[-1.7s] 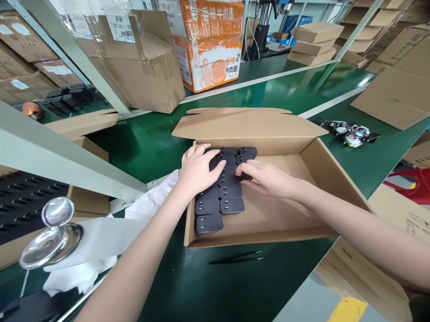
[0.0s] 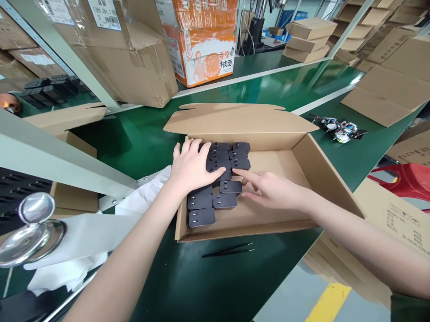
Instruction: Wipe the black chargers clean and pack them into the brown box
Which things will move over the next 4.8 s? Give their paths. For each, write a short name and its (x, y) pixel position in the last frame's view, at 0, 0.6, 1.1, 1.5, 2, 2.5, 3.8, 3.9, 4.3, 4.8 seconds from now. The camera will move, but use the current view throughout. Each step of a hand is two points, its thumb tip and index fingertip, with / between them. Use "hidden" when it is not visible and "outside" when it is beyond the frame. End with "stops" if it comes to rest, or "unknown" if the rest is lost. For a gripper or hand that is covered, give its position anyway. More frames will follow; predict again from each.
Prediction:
left hand: (223, 167)/(211, 143) (224, 180)/(216, 146) (224, 180)/(215, 146) (224, 180)/(215, 146) (224, 180)/(215, 146) (224, 180)/(215, 146) (220, 158)/(212, 143) (211, 150)/(210, 142) (205, 144)/(206, 140) (194, 138)/(202, 135)
right hand: (246, 189)/(232, 175) (248, 183)/(233, 178) (251, 189)/(231, 181) (252, 185)/(232, 175) (237, 181)/(239, 184) (233, 182)/(233, 183) (249, 165)/(251, 171) (258, 179)/(257, 186) (249, 216)/(223, 213) (244, 222)/(221, 221)

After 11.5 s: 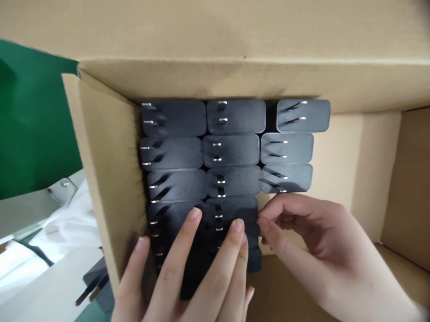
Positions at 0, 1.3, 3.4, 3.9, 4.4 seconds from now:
right hand: (256, 230)/(261, 243) outside unknown

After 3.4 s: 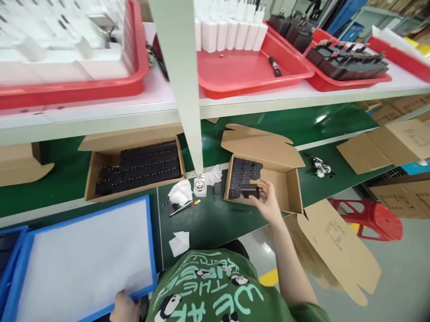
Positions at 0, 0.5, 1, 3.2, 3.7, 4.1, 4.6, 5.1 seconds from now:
empty blue tray with white liner: hidden hidden (116, 261) (41, 215) outside outside stops
blue tray of black chargers: (8, 259) (8, 259) (8, 259) (109, 271) (89, 269) (103, 274) (89, 276) (111, 270)
single black charger: (250, 191) (255, 179) hidden hidden hidden hidden hidden hidden
right hand: (250, 193)/(256, 180) (260, 171)/(258, 169) (183, 247)/(187, 237) (42, 250)/(63, 229) outside (16, 319)/(31, 312) (155, 282)/(160, 274) (162, 270)/(168, 263)

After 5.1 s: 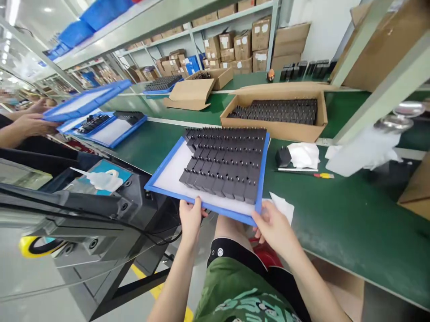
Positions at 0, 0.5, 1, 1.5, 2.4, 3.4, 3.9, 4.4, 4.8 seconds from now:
row of black chargers: (226, 186) (226, 186) (229, 187) (225, 187) (279, 207) (375, 252) (375, 252) (375, 252) (370, 249)
white wiping cloth: (283, 208) (283, 208) (283, 208) (283, 208) hidden (289, 210) (312, 251) outside outside
left hand: (198, 197)/(193, 203) (209, 209)/(200, 221) (232, 206)/(229, 179) (228, 204)/(224, 180) (262, 213)/(267, 183) (215, 207)/(199, 197) (196, 203)/(178, 190) unknown
right hand: (252, 213)/(256, 214) (287, 223)/(290, 214) (236, 204)/(243, 184) (236, 200)/(243, 185) (283, 212)/(295, 192) (301, 243)/(283, 217) (340, 275)/(323, 257) outside outside

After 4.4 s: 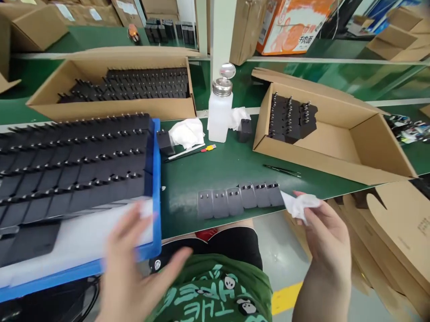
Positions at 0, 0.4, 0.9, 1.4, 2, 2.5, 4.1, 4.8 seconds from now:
row of black chargers: (240, 199) (240, 199) (225, 198) stops
white wiping cloth: (300, 205) (272, 207) (219, 65) (218, 76) (241, 64) (238, 88) hidden (290, 95)
plastic pump bottle with metal cap: (220, 112) (220, 112) (220, 112) (220, 112) (226, 96) (214, 75) (209, 94) (221, 113)
right hand: (303, 210)/(301, 197) (277, 199)/(267, 179) (239, 82)/(221, 72) (219, 98)/(211, 83) (246, 75)/(239, 65) (239, 68)/(230, 70) (227, 70)/(225, 69) (288, 92)/(276, 72)

